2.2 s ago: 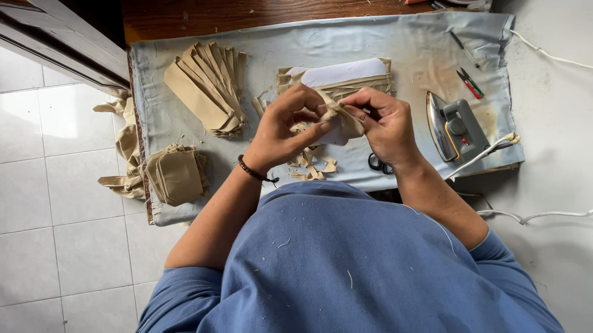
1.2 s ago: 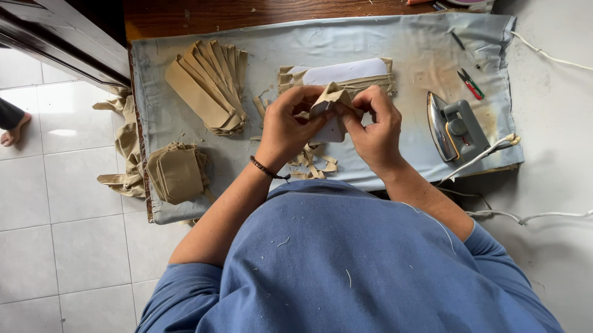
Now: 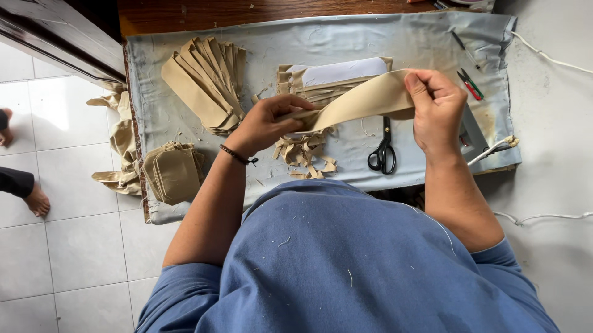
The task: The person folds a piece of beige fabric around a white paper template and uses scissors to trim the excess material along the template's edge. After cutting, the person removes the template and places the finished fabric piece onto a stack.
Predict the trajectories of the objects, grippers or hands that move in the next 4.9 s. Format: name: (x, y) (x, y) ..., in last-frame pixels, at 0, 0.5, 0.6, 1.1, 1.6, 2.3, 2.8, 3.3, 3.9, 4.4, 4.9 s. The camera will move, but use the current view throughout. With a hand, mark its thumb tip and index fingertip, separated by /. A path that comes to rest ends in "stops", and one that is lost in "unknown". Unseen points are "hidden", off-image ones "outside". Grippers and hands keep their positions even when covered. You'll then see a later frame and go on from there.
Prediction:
beige fabric cuff piece with white lining: (359, 100) (334, 131) (331, 130) (333, 130) (325, 126) (328, 113) (334, 124) (332, 120) (333, 127) (336, 122) (329, 117)
left hand: (302, 125)/(314, 108) (302, 107)/(321, 109) (301, 118)/(318, 102) (309, 115)/(312, 83) (322, 135)/(316, 88) (319, 108)/(307, 90) (317, 110)/(297, 76) (314, 111)/(294, 72) (320, 126)/(305, 79) (328, 119)/(323, 73) (321, 106)/(323, 72)
right hand: (412, 73)/(408, 72) (341, 111)/(340, 116) (340, 111)/(339, 117) (347, 113)/(345, 118) (339, 124)/(340, 117) (332, 118)/(340, 117) (337, 104)/(342, 104) (333, 103)/(341, 102) (334, 112)/(337, 100) (345, 107)/(351, 87) (353, 110)/(355, 94)

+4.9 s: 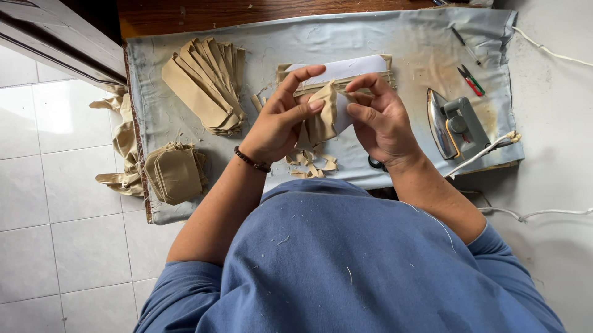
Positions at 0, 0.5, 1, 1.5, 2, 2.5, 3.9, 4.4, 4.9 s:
beige fabric cuff piece with white lining: (326, 115) (327, 125) (330, 111) (333, 108) (326, 114) (327, 97) (328, 143) stops
left hand: (318, 104)/(319, 70) (325, 114)/(325, 81) (328, 106)/(330, 88) (331, 110)/(334, 91) (318, 97)/(315, 79) (342, 117)/(324, 82) (323, 106)/(325, 96) (320, 110)/(324, 99) (328, 122)/(331, 113)
right hand: (350, 107)/(352, 91) (330, 122)/(338, 89) (333, 106)/(347, 90) (336, 103)/(337, 98) (338, 121)/(344, 96) (349, 109)/(355, 83) (334, 121)/(338, 114) (331, 119)/(335, 101) (344, 108)/(341, 114)

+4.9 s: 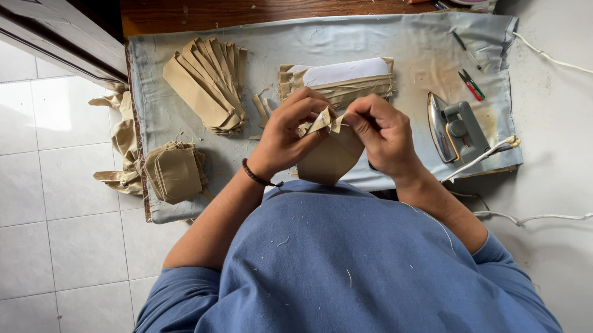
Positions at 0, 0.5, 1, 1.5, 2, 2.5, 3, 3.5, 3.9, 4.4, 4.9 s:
beige fabric cuff piece with white lining: (330, 148) (336, 150) (338, 142) (338, 123) (311, 105) (306, 94) (309, 97) (301, 104) (219, 55) (189, 84) (189, 84)
left hand: (331, 125)/(334, 116) (333, 137)/(343, 138) (326, 125)/(345, 135) (328, 111)/(328, 109) (270, 71)/(270, 68) (235, 78)/(238, 78) (247, 91)/(246, 87) (238, 103)/(236, 102) (188, 105)/(188, 105) (222, 103)/(208, 106) (262, 113)/(258, 110)
right hand: (347, 111)/(344, 117) (349, 101)/(346, 114) (348, 99)/(350, 112) (348, 103)/(353, 103) (335, 128)/(340, 116) (363, 82)/(364, 86) (364, 76)/(365, 75) (349, 82)/(353, 86) (348, 75)/(345, 72) (400, 77)/(404, 74) (386, 77)/(391, 77)

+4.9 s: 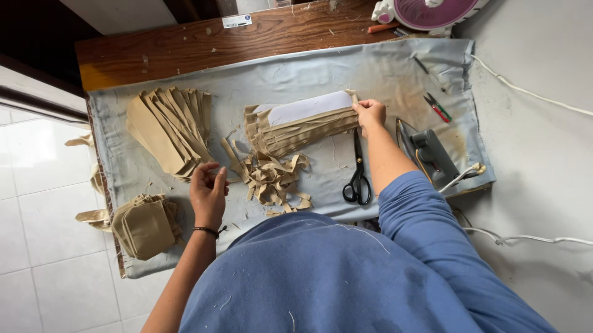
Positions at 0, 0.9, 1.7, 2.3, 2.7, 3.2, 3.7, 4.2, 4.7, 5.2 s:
beige fabric cuff piece with white lining: (309, 110) (273, 165) (238, 199) (239, 200) (238, 199) (243, 203) (246, 206) (241, 219) (243, 218) (236, 222)
black tailor scissors: (359, 170) (359, 170) (332, 210) (313, 209) (313, 210) (312, 211) (310, 210) (314, 212) (314, 208) (311, 212)
left hand: (222, 170)/(218, 167) (277, 153)/(275, 144) (247, 193)/(238, 184) (255, 198)/(229, 172) (252, 199)/(216, 180) (258, 203)/(223, 183) (265, 207)/(245, 178) (254, 210)/(255, 204) (259, 209)/(255, 208) (255, 213)/(251, 212)
right hand: (353, 105)/(357, 104) (346, 182)/(357, 180) (335, 246)/(333, 227) (314, 244)/(329, 231) (318, 245)/(338, 240) (316, 247)/(339, 241) (313, 242)/(331, 240) (321, 251)/(334, 238) (325, 240)/(344, 233) (317, 242)/(336, 236)

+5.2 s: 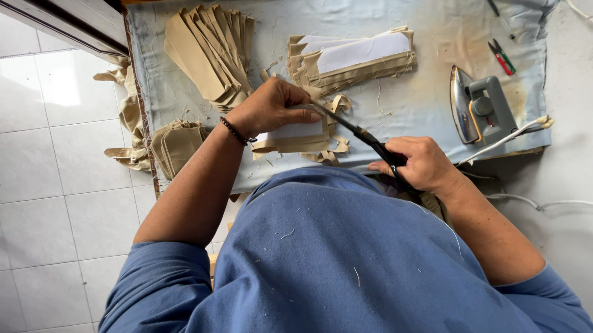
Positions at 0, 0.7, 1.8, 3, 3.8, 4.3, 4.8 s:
beige fabric cuff piece with white lining: (293, 131) (342, 110) (276, 121) (312, 94) (318, 114) (316, 115) (324, 116)
black tailor scissors: (365, 137) (443, 57) (349, 73) (362, 111) (379, 114) stops
left hand: (318, 118)/(312, 118) (303, 134)/(300, 118) (285, 95)/(274, 98) (328, 76)/(313, 77) (344, 100)/(334, 101) (333, 94)/(327, 98) (340, 100)/(336, 105)
right hand: (371, 164)/(391, 161) (392, 91)/(410, 89) (339, 114)/(350, 108) (368, 143)/(384, 142) (393, 143)/(407, 131) (392, 143)/(411, 137) (388, 146)/(407, 138)

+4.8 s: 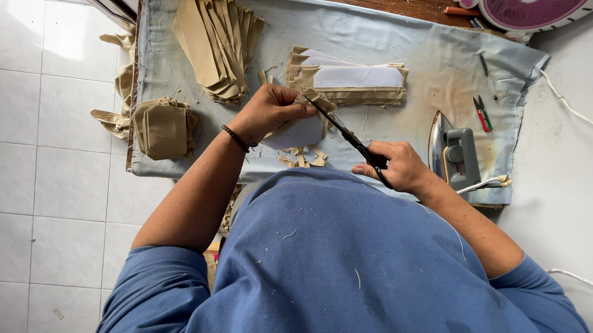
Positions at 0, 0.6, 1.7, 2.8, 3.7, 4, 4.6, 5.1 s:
beige fabric cuff piece with white lining: (296, 124) (298, 123) (321, 115) (319, 128) (328, 130) (319, 144) (325, 145) (322, 140)
black tailor scissors: (350, 137) (354, 123) (381, 158) stops
left hand: (314, 113)/(310, 116) (315, 104)/(311, 107) (319, 86)/(321, 80) (332, 109)/(338, 96) (340, 101)/(345, 94) (328, 112)/(333, 104) (335, 95)/(344, 106) (334, 91)/(338, 99)
right hand: (353, 166)/(372, 164) (353, 148)/(372, 151) (340, 98)/(345, 90) (347, 106)/(343, 108) (347, 100)/(349, 93) (352, 113)/(363, 91) (359, 112)/(370, 95) (359, 98)/(365, 89)

